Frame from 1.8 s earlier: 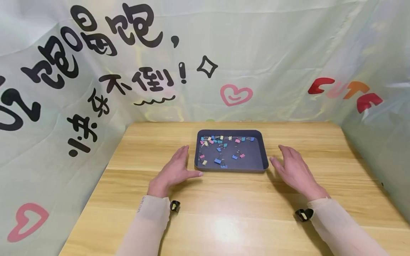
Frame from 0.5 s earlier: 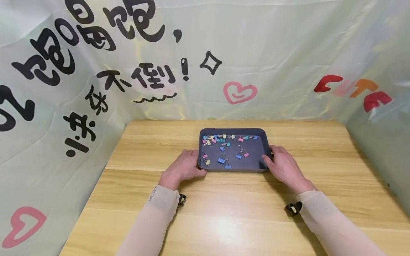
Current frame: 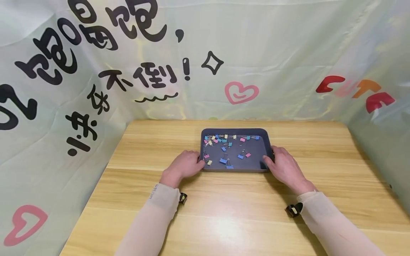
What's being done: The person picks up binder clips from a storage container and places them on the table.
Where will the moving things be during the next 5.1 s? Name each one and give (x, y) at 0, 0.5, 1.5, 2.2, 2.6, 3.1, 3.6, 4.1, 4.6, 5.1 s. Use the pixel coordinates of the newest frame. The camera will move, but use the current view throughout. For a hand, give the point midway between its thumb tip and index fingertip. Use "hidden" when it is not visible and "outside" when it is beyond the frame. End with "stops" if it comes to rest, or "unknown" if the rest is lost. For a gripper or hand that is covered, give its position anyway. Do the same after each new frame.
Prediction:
pink binder clip: (248, 155) (248, 155) (248, 155) (249, 156) (249, 157) (250, 157) (251, 158) (254, 155) (262, 166) (247, 185)
right hand: (273, 151) (273, 150) (252, 153) (255, 157) (255, 154) (254, 158) (254, 160) (258, 157) (266, 169) (252, 188)

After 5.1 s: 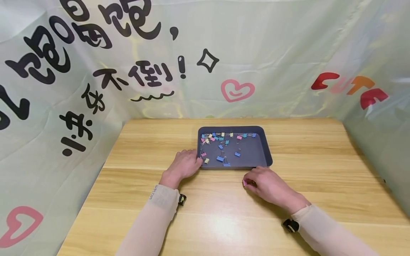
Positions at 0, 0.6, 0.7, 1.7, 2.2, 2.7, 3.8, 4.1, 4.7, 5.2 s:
small blue binder clip: (237, 154) (237, 154) (237, 154) (237, 154) (237, 154) (237, 154) (238, 154) (238, 155) (242, 153) (260, 166)
right hand: (249, 185) (250, 187) (250, 187) (249, 185) (256, 156) (243, 152) (242, 156) (242, 155) (246, 155) (263, 168)

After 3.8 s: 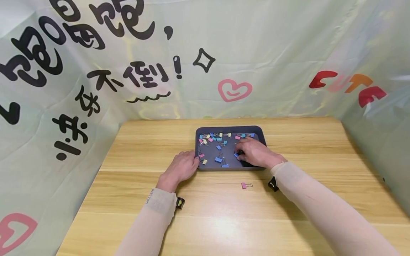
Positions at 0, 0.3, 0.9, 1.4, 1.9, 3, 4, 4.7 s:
small blue binder clip: (236, 155) (236, 155) (240, 154) (258, 167) (259, 182) stops
right hand: (240, 156) (240, 156) (245, 156) (262, 169) (264, 184) (265, 186) (264, 180) (244, 151)

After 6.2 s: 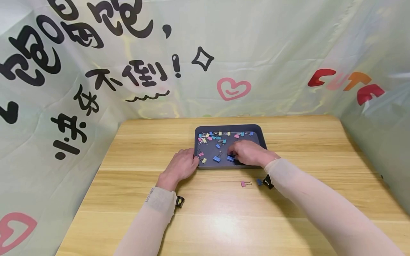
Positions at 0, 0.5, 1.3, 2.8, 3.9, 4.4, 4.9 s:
large blue binder clip: (230, 159) (230, 159) (230, 158) (271, 175) (272, 182) stops
right hand: (236, 157) (236, 159) (235, 159) (276, 177) (277, 183) (277, 183) (267, 163)

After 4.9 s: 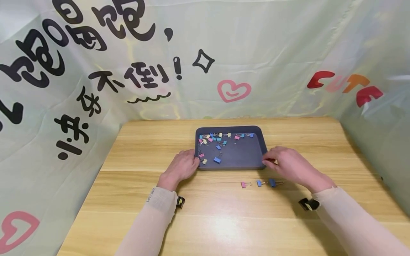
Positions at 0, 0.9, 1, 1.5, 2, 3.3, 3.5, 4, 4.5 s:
large blue binder clip: (217, 160) (217, 160) (217, 160) (217, 160) (217, 160) (229, 173) (233, 181) (244, 193) (244, 193)
right hand: (267, 164) (225, 155) (224, 156) (220, 160) (222, 161) (235, 176) (238, 183) (249, 194) (250, 194)

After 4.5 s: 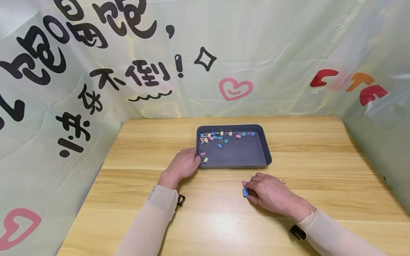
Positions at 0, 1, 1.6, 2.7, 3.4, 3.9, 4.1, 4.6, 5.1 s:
pink binder clip: (238, 136) (238, 136) (238, 136) (238, 136) (238, 137) (240, 139) (240, 141) (241, 144) (241, 145)
right hand: (251, 193) (251, 194) (256, 164) (247, 138) (240, 138) (245, 143) (246, 146) (243, 147) (246, 150)

